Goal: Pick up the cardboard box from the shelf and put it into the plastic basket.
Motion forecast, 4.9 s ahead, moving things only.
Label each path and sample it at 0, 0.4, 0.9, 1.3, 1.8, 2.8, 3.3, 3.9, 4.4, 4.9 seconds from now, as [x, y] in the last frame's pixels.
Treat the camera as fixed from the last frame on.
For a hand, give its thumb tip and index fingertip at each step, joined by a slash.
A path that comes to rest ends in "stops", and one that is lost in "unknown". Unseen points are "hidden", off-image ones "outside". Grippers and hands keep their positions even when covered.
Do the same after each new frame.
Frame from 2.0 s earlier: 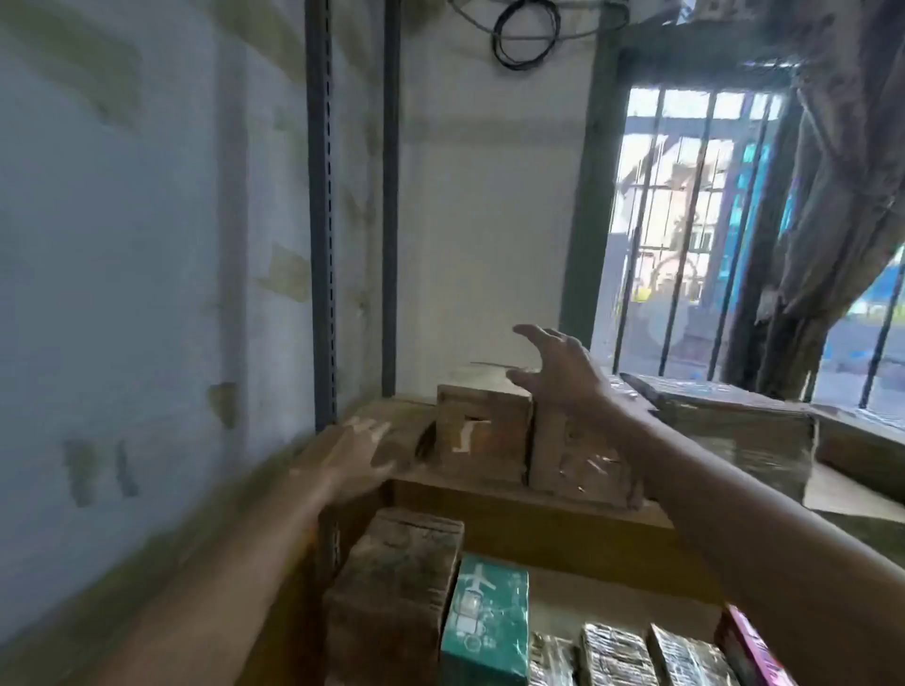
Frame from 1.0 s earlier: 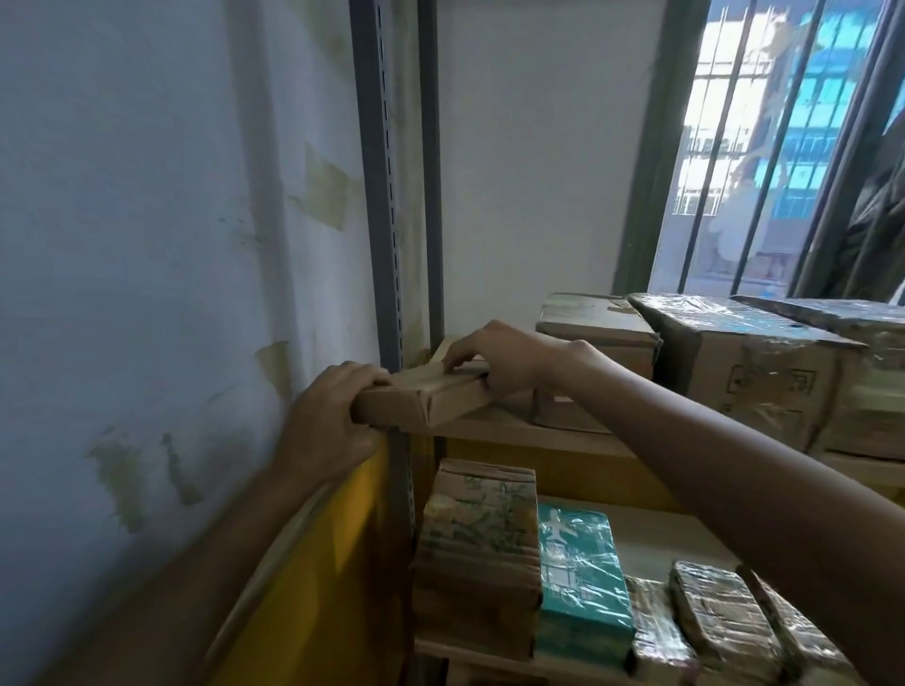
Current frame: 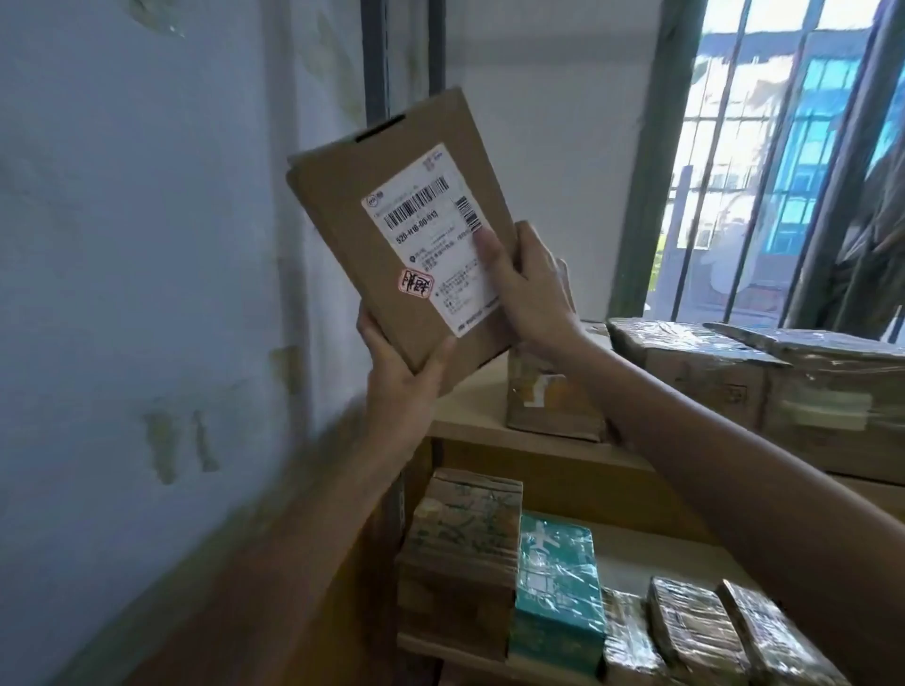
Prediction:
flat cardboard box with white label and red diamond sticker: [413, 240] [721, 349] outside outside outside outside outside outside outside outside
left hand: [459, 334]/[383, 278] [764, 450]/[665, 334] outside outside outside outside outside outside outside outside
right hand: [480, 228]/[489, 246] [809, 246]/[837, 213] outside outside outside outside outside outside outside outside

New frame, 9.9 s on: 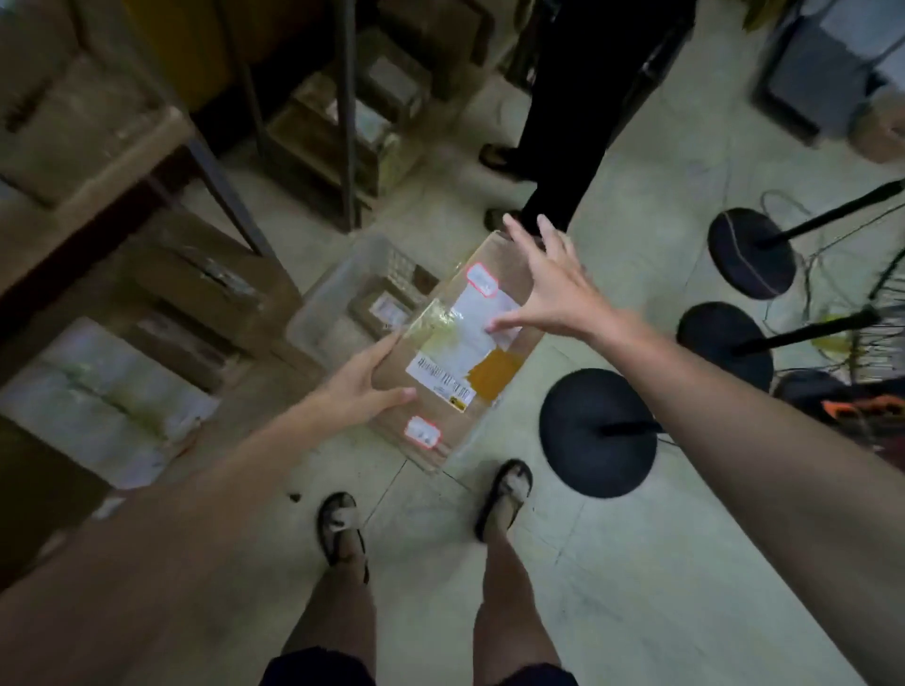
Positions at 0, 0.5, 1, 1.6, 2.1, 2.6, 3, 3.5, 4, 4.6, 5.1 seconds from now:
long cardboard box with yellow tape patch: [460, 347] [467, 345] [463, 375] [454, 398] [447, 394] stops
left hand: [414, 395]/[408, 331] [442, 371]/[430, 343] [426, 425]/[400, 406] [417, 416]/[397, 403] [414, 414]/[396, 394] [352, 372]/[326, 336] unknown
right hand: [481, 329]/[505, 215] [480, 332]/[469, 302] [474, 357]/[460, 336] [467, 378]/[456, 364] [471, 402]/[454, 383] [376, 309]/[351, 266] unknown

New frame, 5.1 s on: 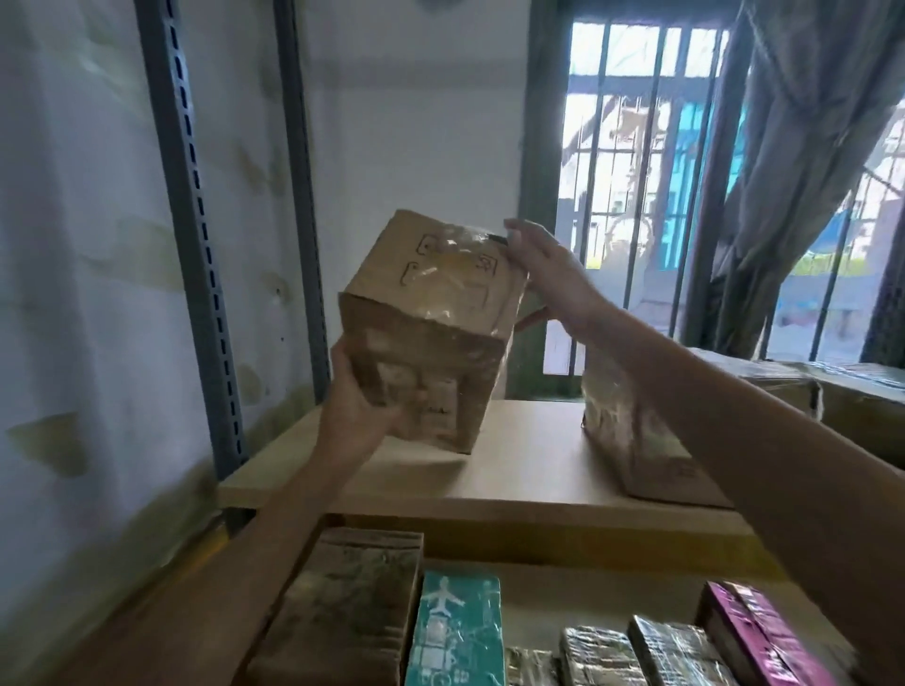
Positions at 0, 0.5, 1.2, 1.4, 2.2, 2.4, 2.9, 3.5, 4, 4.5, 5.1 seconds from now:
clear-taped cardboard box with split yellowed label: [431, 328] [457, 321] outside outside outside outside outside outside outside stops
left hand: [434, 392]/[371, 325] [421, 399]/[374, 307] outside/[837, 394] outside outside outside outside outside outside outside outside
right hand: [510, 231]/[496, 222] [486, 253]/[530, 217] outside outside outside outside outside outside outside outside outside

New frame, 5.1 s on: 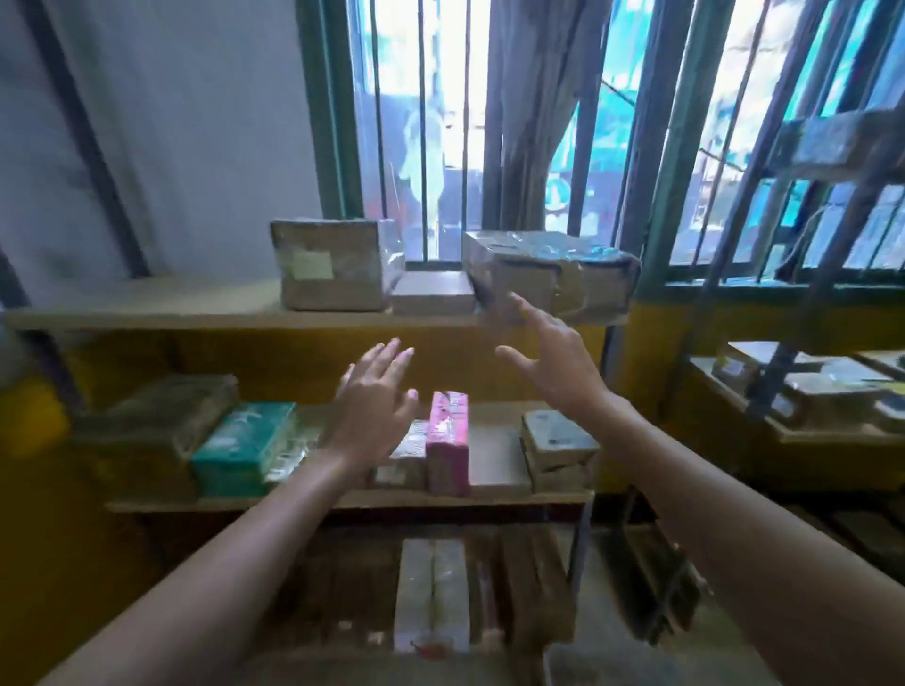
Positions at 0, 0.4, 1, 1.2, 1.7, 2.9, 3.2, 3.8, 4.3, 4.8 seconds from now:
large taped cardboard box with white label and red-bordered stickers: [335, 265] [335, 265] [335, 265] [345, 261] [325, 209] [458, 189] [585, 254] [711, 549] [671, 665] outside
left hand: [412, 385]/[409, 339] [289, 298]/[280, 249] [273, 271]/[225, 220] [275, 266]/[233, 206] [207, 167]/[201, 157] [353, 210]/[339, 186] [501, 280]/[484, 237] [667, 532]/[647, 490] [653, 644]/[638, 618] outside
right hand: [496, 346]/[512, 290] [358, 263]/[367, 196] [322, 235]/[333, 177] [325, 215]/[327, 180] [263, 103]/[264, 95] [374, 127]/[444, 67] [559, 210]/[640, 153] [726, 507]/[766, 507] [684, 628]/[702, 618] [647, 667]/[655, 650]

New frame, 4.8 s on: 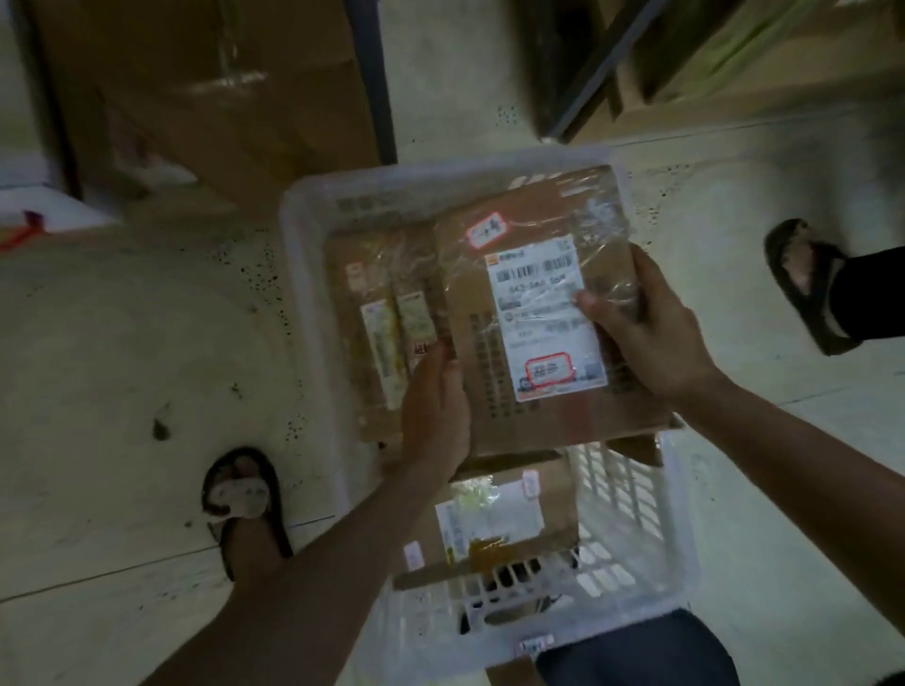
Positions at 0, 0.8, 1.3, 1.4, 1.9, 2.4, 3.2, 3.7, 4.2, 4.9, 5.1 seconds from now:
large taped cardboard box with white label and red-bordered stickers: [549, 314] [520, 316] [521, 317] [520, 311] [516, 302] [529, 347] hidden hidden hidden hidden hidden
left hand: [452, 356]/[474, 345] [446, 409]/[437, 347] [459, 384]/[427, 325] [483, 387]/[450, 310] [485, 434]/[478, 349] [482, 361]/[475, 270] unknown
right hand: [577, 289]/[604, 241] [554, 297]/[569, 258] [506, 304]/[515, 237] [491, 289]/[501, 233] [486, 304]/[500, 259] [538, 254]/[558, 162] unknown

